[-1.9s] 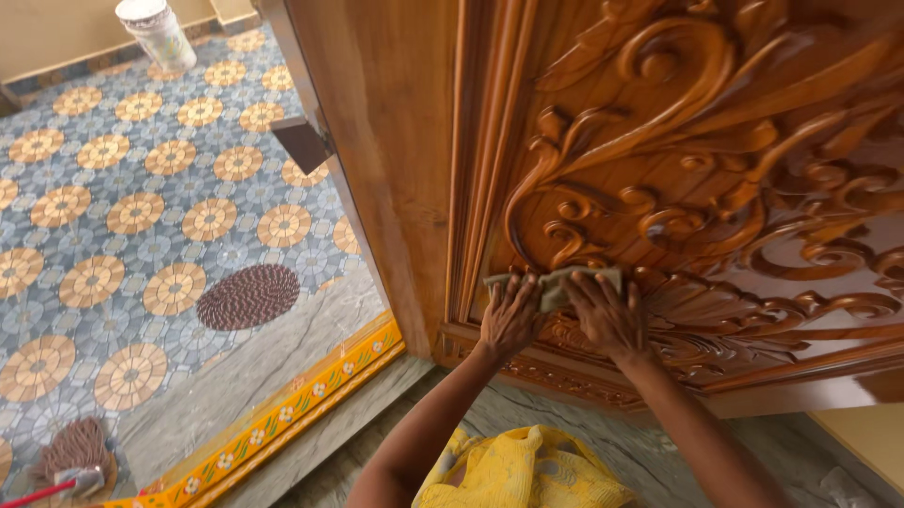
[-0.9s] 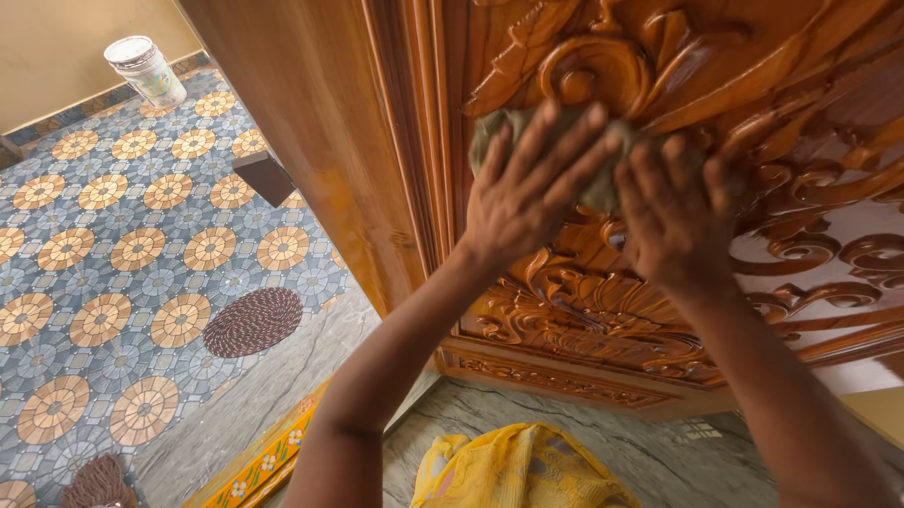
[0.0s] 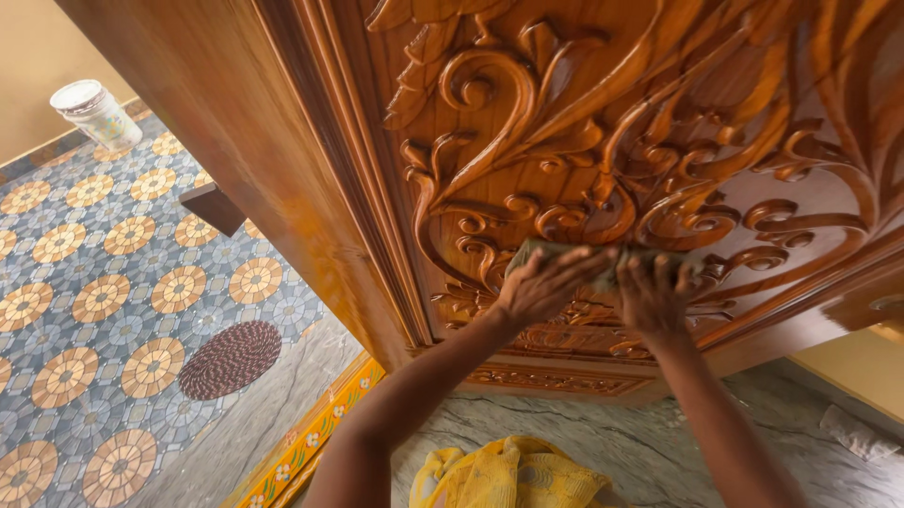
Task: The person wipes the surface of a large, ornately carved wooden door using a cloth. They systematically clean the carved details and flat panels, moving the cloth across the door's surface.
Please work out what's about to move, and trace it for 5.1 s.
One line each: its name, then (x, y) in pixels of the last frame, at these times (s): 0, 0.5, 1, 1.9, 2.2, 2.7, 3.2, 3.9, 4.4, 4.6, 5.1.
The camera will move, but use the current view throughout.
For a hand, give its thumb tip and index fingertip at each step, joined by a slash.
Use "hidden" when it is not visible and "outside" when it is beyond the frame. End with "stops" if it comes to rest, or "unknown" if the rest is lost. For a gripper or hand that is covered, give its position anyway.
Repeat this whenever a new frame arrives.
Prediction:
olive green cloth: (605, 267) outside (643, 223) (845, 89) (851, 76) (700, 267) (785, 257) (811, 239) (734, 306) (690, 320) (633, 309)
left hand: (572, 272)/(612, 268) (695, 41)/outside (610, 242)/(649, 218) (761, 164)/(823, 115) (794, 129)/(861, 67) (673, 297)/(699, 286) (700, 307)/(752, 281) (767, 281)/(799, 239) (699, 324)/(726, 303) (673, 338)/(701, 323) (594, 333)/(605, 319)
right hand: (612, 282)/(622, 261) (814, 31)/outside (654, 240)/(664, 217) outside (887, 88)/outside (692, 276)/(717, 260) (758, 272)/(809, 253) (757, 250)/(814, 238) (674, 310)/(727, 301) (639, 318)/(690, 313) (588, 327)/(618, 306)

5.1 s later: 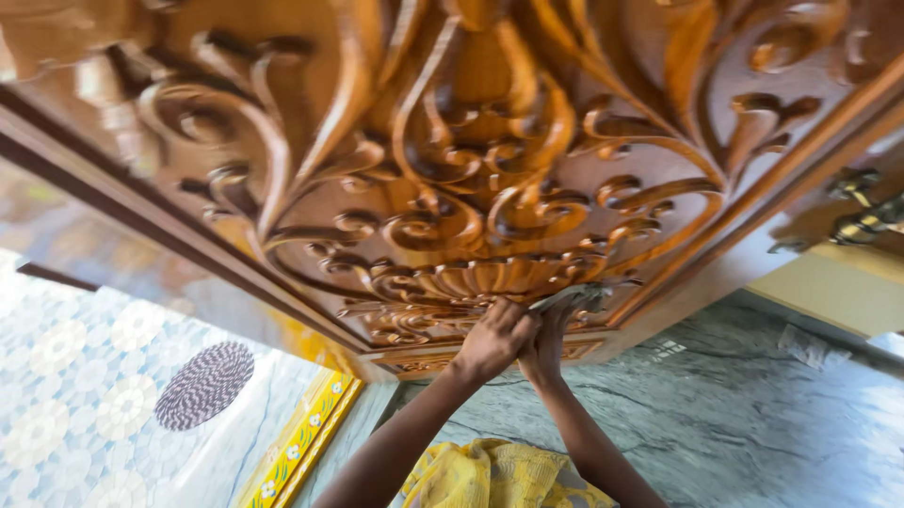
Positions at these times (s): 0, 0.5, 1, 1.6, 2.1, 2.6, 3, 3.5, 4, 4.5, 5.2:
olive green cloth: (565, 299) (372, 281) (195, 299) (365, 348) (321, 256) (437, 334) (448, 272) (484, 312) (521, 231) (293, 138) outside
left hand: (522, 335)/(530, 318) (285, 308)/(285, 293) (186, 312)/(118, 305) (367, 366)/(330, 351) (331, 294)/(294, 268) (434, 367)/(427, 340) (438, 308)/(419, 272) (471, 347)/(474, 317) (487, 276)/(484, 233) (252, 240)/(205, 198) (37, 223)/outside
right hand: (525, 323)/(556, 295) (364, 305)/(364, 269) (246, 323)/(214, 303) (412, 363)/(389, 343) (360, 290)/(342, 270) (476, 349)/(462, 334) (480, 286)/(473, 268) (491, 338)/(493, 312) (513, 265)/(527, 224) (305, 215)/(314, 132) (42, 201)/outside

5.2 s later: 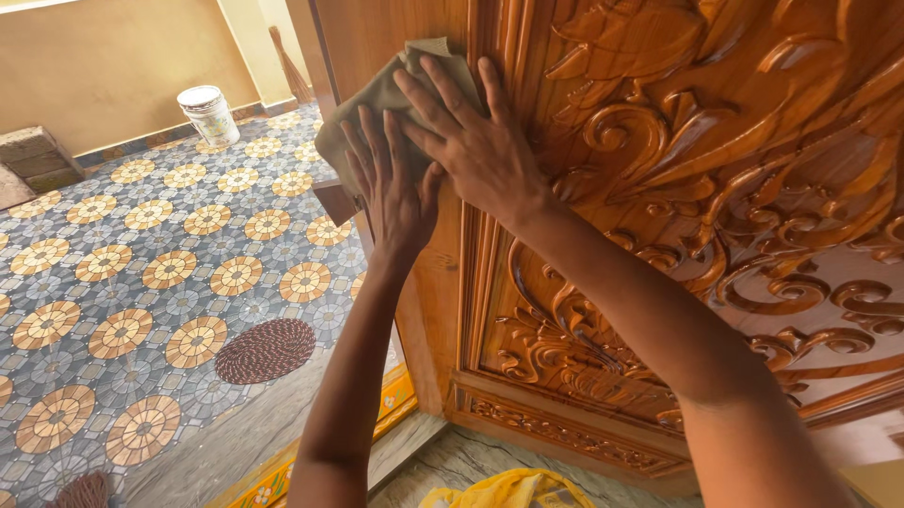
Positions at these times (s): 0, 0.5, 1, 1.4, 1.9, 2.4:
olive green cloth: (395, 113) (629, 144) outside outside (687, 246) (452, 115)
left hand: (443, 166)/(384, 114) (646, 201)/(637, 128) (902, 292)/outside (903, 337)/outside (630, 267)/(661, 237) (430, 158)/(440, 105)
right hand: (440, 153)/(403, 119) (677, 163)/(662, 142) outside (887, 350)/outside (646, 291)/(673, 236) (445, 179)/(449, 105)

